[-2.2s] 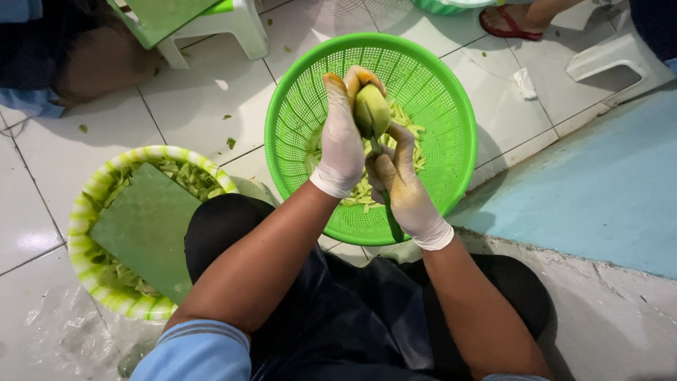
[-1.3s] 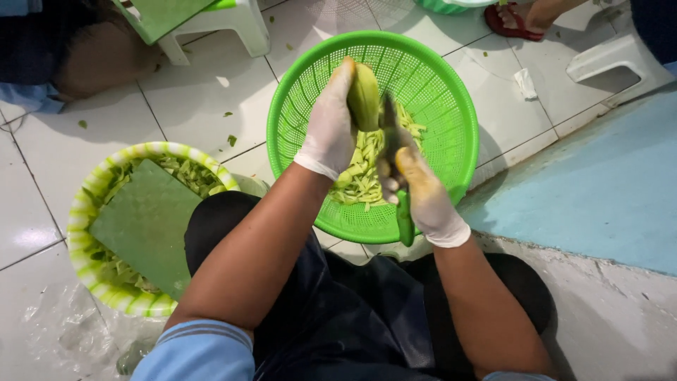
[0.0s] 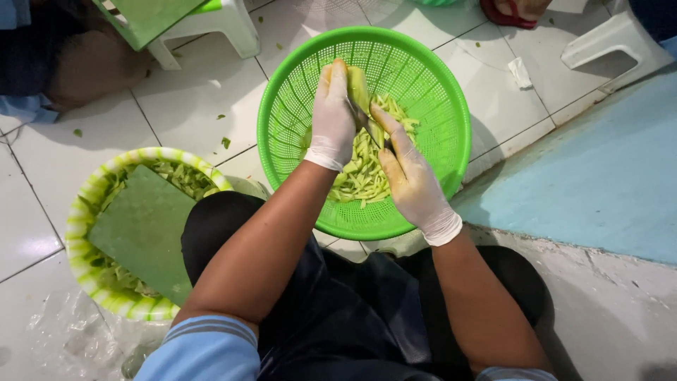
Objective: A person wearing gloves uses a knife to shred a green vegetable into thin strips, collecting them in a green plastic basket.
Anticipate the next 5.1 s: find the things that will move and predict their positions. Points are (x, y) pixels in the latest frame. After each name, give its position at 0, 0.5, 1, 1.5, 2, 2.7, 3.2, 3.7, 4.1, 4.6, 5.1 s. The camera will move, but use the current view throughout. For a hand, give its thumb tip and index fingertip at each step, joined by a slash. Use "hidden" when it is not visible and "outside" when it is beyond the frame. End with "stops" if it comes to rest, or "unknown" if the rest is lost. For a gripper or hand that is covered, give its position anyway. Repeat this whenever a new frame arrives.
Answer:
green-handled knife: (385, 150) (396, 133) (386, 150) (406, 124) (386, 148) (412, 145) (390, 141) (400, 129) (426, 118) (418, 149) (377, 156)
peeled green vegetable: (358, 92) (377, 119) (360, 93) (382, 117) (358, 88) (373, 106) (376, 98) (380, 119) (368, 112) (356, 110) (347, 93)
left hand: (342, 59)/(349, 77) (377, 86)/(381, 104) (346, 63)/(351, 77) (372, 90)/(384, 103) (342, 59)/(352, 73) (360, 75)/(377, 89) (362, 79)/(388, 76) (381, 92)/(393, 92) (364, 89)/(378, 89) (352, 83)/(372, 86) (326, 62)/(359, 63)
right hand: (383, 148)/(370, 106) (395, 132)/(390, 95) (385, 152)/(377, 110) (401, 120)/(399, 85) (382, 152)/(376, 108) (406, 123)/(396, 91) (389, 133)/(389, 91) (401, 119)/(401, 90) (417, 131)/(415, 93) (412, 129)/(409, 121) (369, 157)/(364, 111)

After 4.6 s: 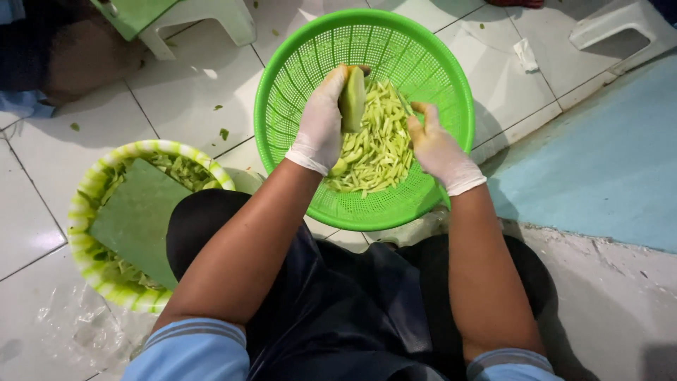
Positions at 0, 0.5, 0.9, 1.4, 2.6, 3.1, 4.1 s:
green-handled knife: (419, 138) (375, 146) (379, 140) (377, 133) (383, 133) (389, 132) (413, 151)
peeled green vegetable: (353, 98) (344, 81) (350, 80) (360, 97) (362, 84) (373, 99) (358, 98)
left hand: (348, 69)/(370, 73) (321, 48)/(356, 48) (322, 50)/(357, 53) (347, 65)/(378, 71) (351, 64)/(380, 61) (356, 68)/(384, 68) (382, 100)/(381, 87)
right hand: (413, 117)/(410, 109) (367, 147)/(361, 99) (371, 142)/(367, 96) (374, 130)/(371, 87) (375, 138)/(373, 91) (388, 123)/(383, 79) (402, 128)/(386, 107)

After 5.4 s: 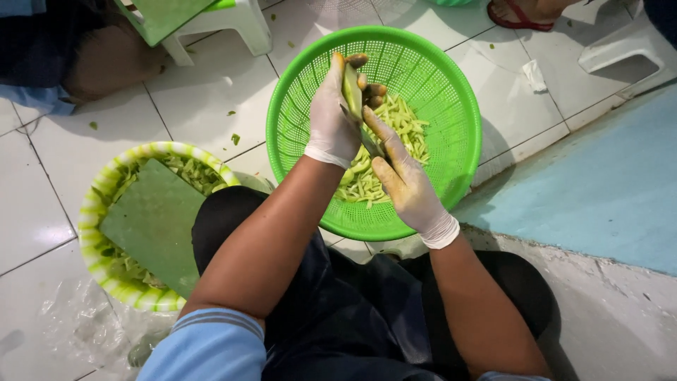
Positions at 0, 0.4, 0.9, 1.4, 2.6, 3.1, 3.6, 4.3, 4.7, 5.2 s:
green-handled knife: (379, 156) (376, 152) (390, 142) (431, 117) (414, 156) (411, 153) (431, 151) (380, 159) (377, 161) (379, 150)
peeled green vegetable: (352, 92) (354, 93) (374, 117) (374, 115) (373, 102) (377, 105) (376, 101) (356, 96) (354, 102) (365, 117)
left hand: (335, 54)/(366, 60) (344, 60)/(362, 62) (366, 76)/(395, 83) (378, 81)/(386, 80) (399, 101)/(398, 93) (400, 103)/(401, 98) (397, 100)/(400, 98) (334, 58)/(356, 64) (346, 66)/(359, 73) (363, 77)/(376, 86)
right hand: (373, 157)/(367, 112) (371, 156)/(368, 111) (387, 134)/(383, 93) (434, 125)/(438, 83) (415, 131)/(407, 94) (412, 132)/(406, 103) (431, 126)/(430, 98) (377, 162)/(373, 113) (371, 166)/(368, 117) (375, 150)/(373, 106)

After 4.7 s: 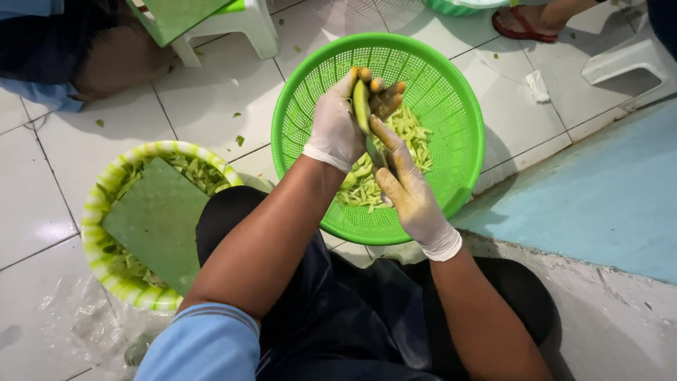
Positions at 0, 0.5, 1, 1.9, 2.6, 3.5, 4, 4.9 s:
green-handled knife: (382, 164) (385, 154) (397, 158) (426, 130) (446, 122) (442, 125) (449, 143) (428, 161)
peeled green vegetable: (361, 107) (371, 121) (383, 128) (397, 121) (386, 117) (379, 111) (370, 100) (379, 103)
left hand: (353, 71)/(366, 79) (370, 82)/(383, 91) (377, 80)/(406, 97) (415, 108)/(411, 89) (402, 112)/(405, 107) (403, 118)/(397, 104) (395, 104)/(387, 88) (403, 100)/(397, 90)
right hand: (377, 168)/(375, 121) (381, 153)/(380, 110) (391, 140)/(394, 103) (419, 135)/(426, 105) (444, 128)/(453, 99) (438, 134)/(439, 97) (440, 146)/(441, 112) (427, 135)/(415, 104)

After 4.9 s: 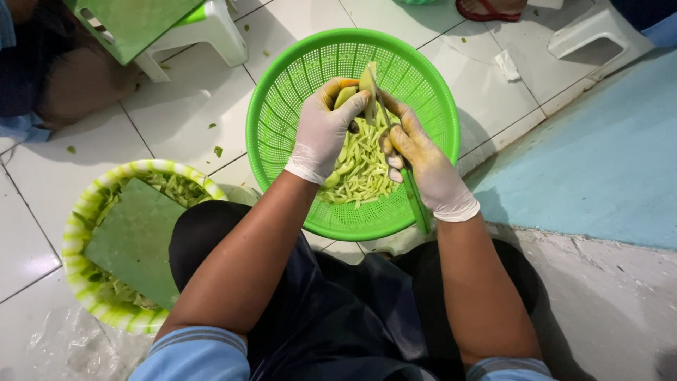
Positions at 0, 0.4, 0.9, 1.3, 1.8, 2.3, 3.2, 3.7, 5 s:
green-handled knife: (399, 151) (386, 150) (386, 144) (390, 140) (401, 116) (413, 133) (393, 147) (402, 146) (381, 162)
peeled green vegetable: (345, 98) (337, 96) (342, 94) (353, 100) (351, 103) (350, 99) (359, 101) (350, 92) (343, 98)
left hand: (368, 93)/(361, 84) (366, 89)/(355, 79) (366, 95)/(363, 62) (380, 103)/(370, 76) (373, 109)/(374, 90) (372, 103)/(368, 85) (382, 96)/(377, 82) (380, 86)/(370, 72) (333, 75)/(345, 54)
right hand: (394, 126)/(379, 96) (386, 129)/(373, 98) (380, 130)/(377, 89) (388, 123)/(388, 81) (397, 122)/(397, 83) (410, 121)/(413, 84) (394, 124)/(388, 94) (405, 122)/(397, 92) (375, 138)/(367, 104)

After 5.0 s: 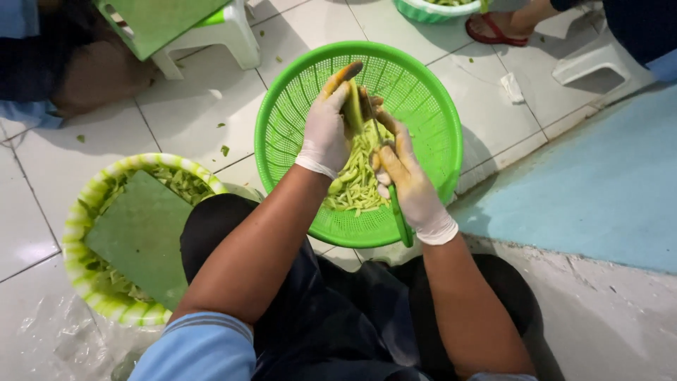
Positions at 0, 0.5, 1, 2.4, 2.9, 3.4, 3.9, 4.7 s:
green-handled knife: (387, 169) (365, 168) (358, 163) (369, 157) (363, 151) (363, 156) (379, 154) (407, 129)
peeled green vegetable: (354, 107) (342, 110) (342, 116) (357, 128) (355, 126) (354, 128) (365, 127) (376, 122)
left hand: (346, 84)/(360, 65) (323, 79)/(342, 82) (326, 83)/(344, 88) (331, 92)/(365, 104) (329, 83)/(363, 101) (335, 83)/(365, 101) (352, 90)/(375, 86) (373, 131)/(384, 98)
right hand: (383, 147)/(378, 113) (363, 160)/(354, 124) (355, 159)/(350, 121) (365, 150)/(368, 112) (356, 147)/(357, 111) (359, 146)/(360, 115) (378, 146)/(375, 114) (401, 136)/(409, 98)

